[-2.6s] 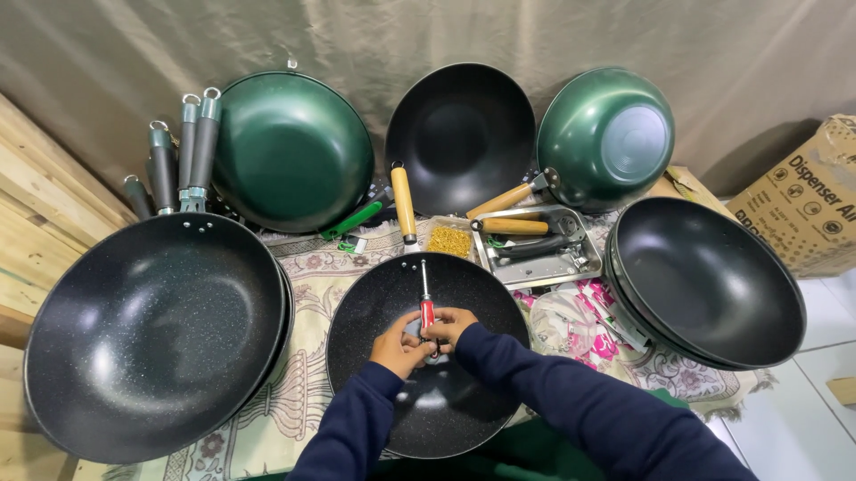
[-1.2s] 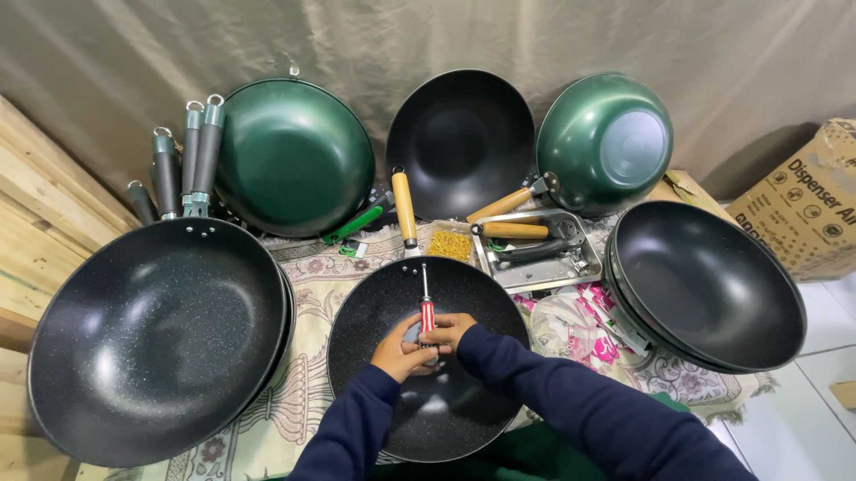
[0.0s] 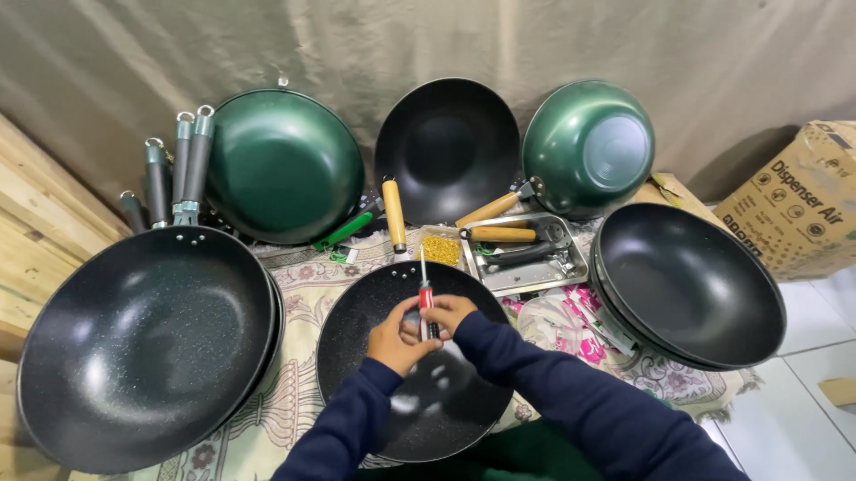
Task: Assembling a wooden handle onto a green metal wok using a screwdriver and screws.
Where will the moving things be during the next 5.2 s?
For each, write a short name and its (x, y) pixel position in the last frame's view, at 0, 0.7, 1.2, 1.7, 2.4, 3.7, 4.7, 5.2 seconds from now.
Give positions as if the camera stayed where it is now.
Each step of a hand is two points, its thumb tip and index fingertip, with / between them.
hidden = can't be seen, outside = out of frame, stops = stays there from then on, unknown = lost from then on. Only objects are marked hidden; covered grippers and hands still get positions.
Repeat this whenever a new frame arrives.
red-handled screwdriver: (425, 297) (517, 268) hidden hidden hidden hidden hidden hidden
black speckled wok with wooden handle: (416, 362) (417, 362) (393, 371) (386, 371) (379, 368) stops
crumpled olive-green rag: hidden hidden (506, 334) (506, 334) (506, 334) (506, 334) (496, 340) (497, 317)
left hand: (440, 348)/(420, 302) (489, 316)/(471, 271) (495, 349)/(492, 327) (471, 303)/(451, 282) (472, 315)/(452, 297) (475, 283)/(471, 271) (417, 275)/(405, 274) (450, 286)/(453, 273)
right hand: (422, 312)/(425, 304) (506, 267)/(515, 271) (495, 253)/(509, 244) (510, 244)/(523, 228) (518, 249)/(536, 251) (543, 239)/(546, 242) (491, 347)/(492, 340) (483, 347)/(474, 339)

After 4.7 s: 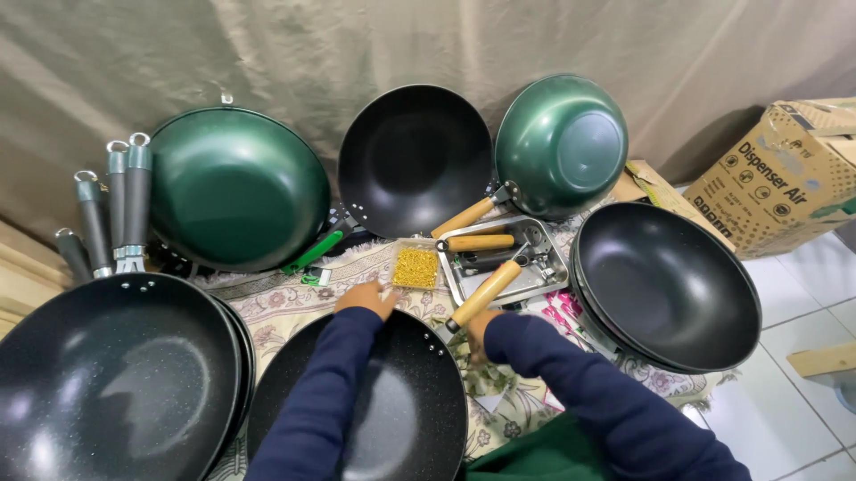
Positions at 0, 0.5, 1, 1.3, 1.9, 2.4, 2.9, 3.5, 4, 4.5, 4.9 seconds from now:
crumpled olive-green rag: (477, 363) (478, 332) (477, 332) (476, 333) (495, 367) (491, 382) (477, 375) stops
left hand: (392, 294)/(380, 292) (427, 306)/(429, 292) (460, 322)/(452, 299) (446, 310)/(435, 293) (447, 310)/(437, 292) (448, 312)/(435, 295) (457, 327)/(450, 305) (410, 286)/(407, 275) (415, 286)/(412, 272) (427, 272)/(428, 263) (435, 280)/(446, 282)
right hand: (475, 362)/(476, 354) (468, 357)/(459, 349) (471, 341)/(454, 330) (478, 321)/(463, 307) (461, 358)/(448, 319) (461, 369)/(449, 341) (459, 299)/(457, 291) (415, 269)/(415, 270) (421, 268)/(421, 268) (430, 251)/(433, 247) (472, 261)/(470, 262)

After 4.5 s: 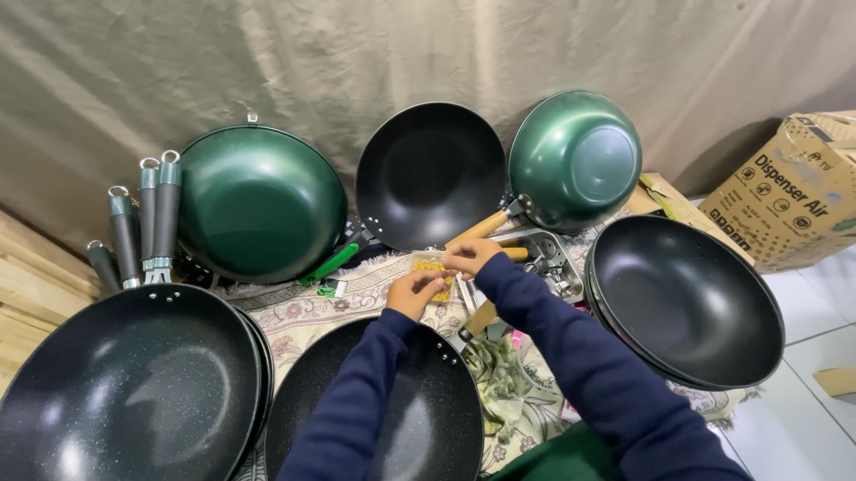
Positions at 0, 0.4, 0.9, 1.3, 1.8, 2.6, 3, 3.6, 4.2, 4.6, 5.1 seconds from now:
left hand: (443, 283)/(443, 274) (452, 291)/(462, 293) (463, 307)/(468, 302) (467, 300)/(465, 302) (456, 299)/(462, 305) (418, 312)/(413, 300) (422, 308)/(413, 290) (447, 296)/(446, 280) (472, 302)/(466, 306) (506, 301)/(500, 308) (525, 331)/(522, 317)
right hand: (446, 262)/(448, 258) (488, 271)/(486, 273) (500, 280)/(497, 284) (508, 284)/(506, 291) (489, 294)/(490, 300) (428, 286)/(431, 287) (428, 280)/(429, 282) (450, 273)/(448, 273) (516, 289)/(517, 283) (497, 320)/(485, 295) (527, 304)/(532, 302)

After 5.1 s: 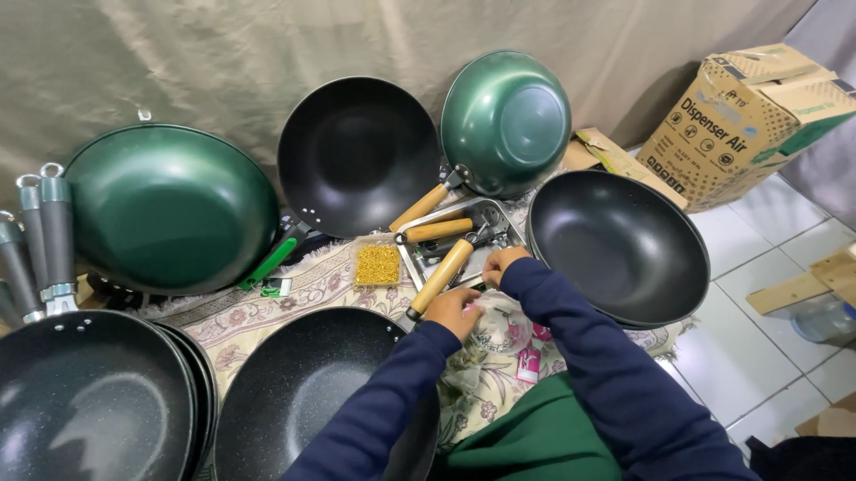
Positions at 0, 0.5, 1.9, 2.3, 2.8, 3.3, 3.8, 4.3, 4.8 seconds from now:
left hand: (481, 308)/(477, 295) (473, 317)/(474, 302) (457, 307)/(457, 304) (457, 307)/(456, 305) (459, 309)/(457, 304) (437, 292)/(425, 271) (437, 301)/(424, 280) stops
right hand: (483, 280)/(487, 277) (490, 297)/(492, 294) (484, 294)/(487, 290) (487, 295)/(490, 292) (487, 285)/(490, 282) (456, 268)/(455, 262) (440, 269)/(441, 262) (435, 272)/(434, 267) (434, 275)/(433, 271)

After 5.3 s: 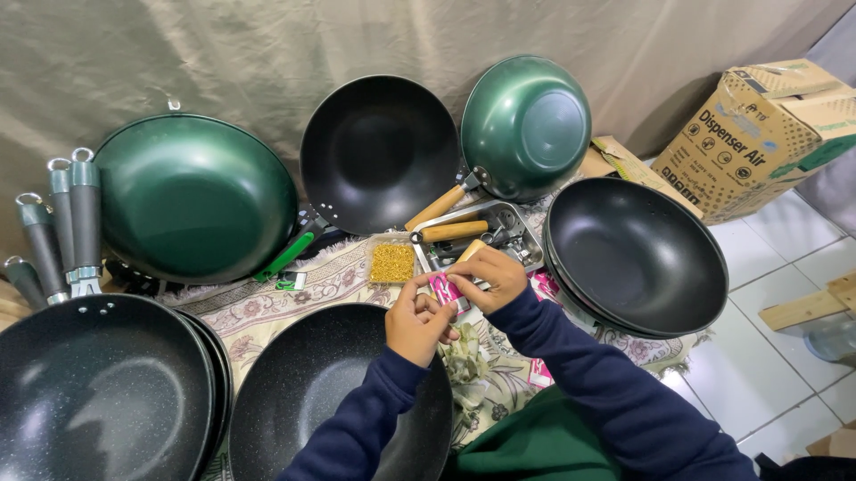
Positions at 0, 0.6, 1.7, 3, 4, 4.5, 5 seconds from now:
left hand: (452, 305)/(437, 278) (453, 307)/(438, 279) (454, 309)/(442, 288) (439, 284)/(442, 285) (417, 274)/(422, 276) (405, 272)/(411, 271) (423, 272)/(425, 274)
right hand: (451, 275)/(449, 273) (449, 275)/(446, 273) (451, 283)/(450, 278) (451, 281)/(452, 277) (441, 292)/(445, 282) (453, 284)/(453, 275) (466, 276)/(462, 262)

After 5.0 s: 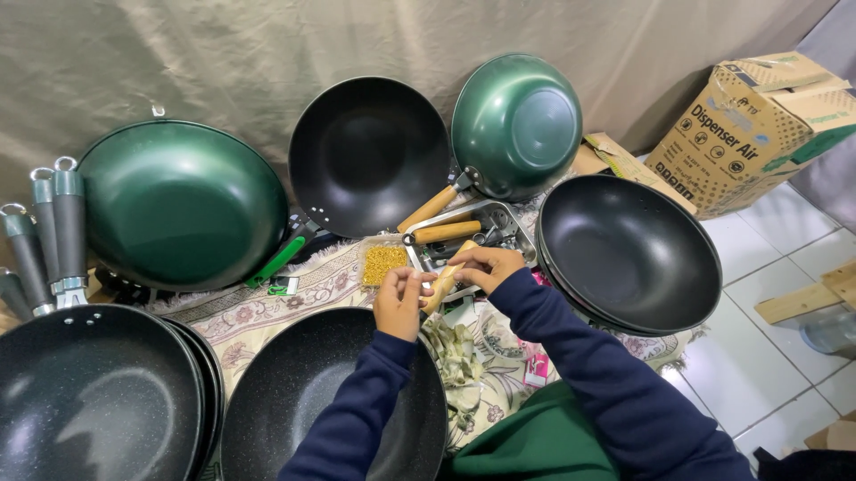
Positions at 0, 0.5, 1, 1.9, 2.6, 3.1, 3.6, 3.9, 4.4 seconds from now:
black speckled wok with wooden handle: (334, 410) (334, 410) (329, 409) (327, 394) (324, 393) stops
left hand: (415, 273)/(417, 276) (442, 270)/(443, 273) (463, 271)/(452, 245) (471, 254)/(467, 226) (473, 240)/(471, 236) (472, 239)/(470, 237) (467, 228)/(463, 232) stops
right hand: (458, 277)/(454, 263) (455, 276)/(453, 268) (493, 251)/(495, 250) (479, 242)/(476, 238) (478, 241)/(477, 238) (476, 241)/(476, 239) (482, 249)/(481, 243) (486, 249)/(491, 251) (479, 238)/(479, 235)

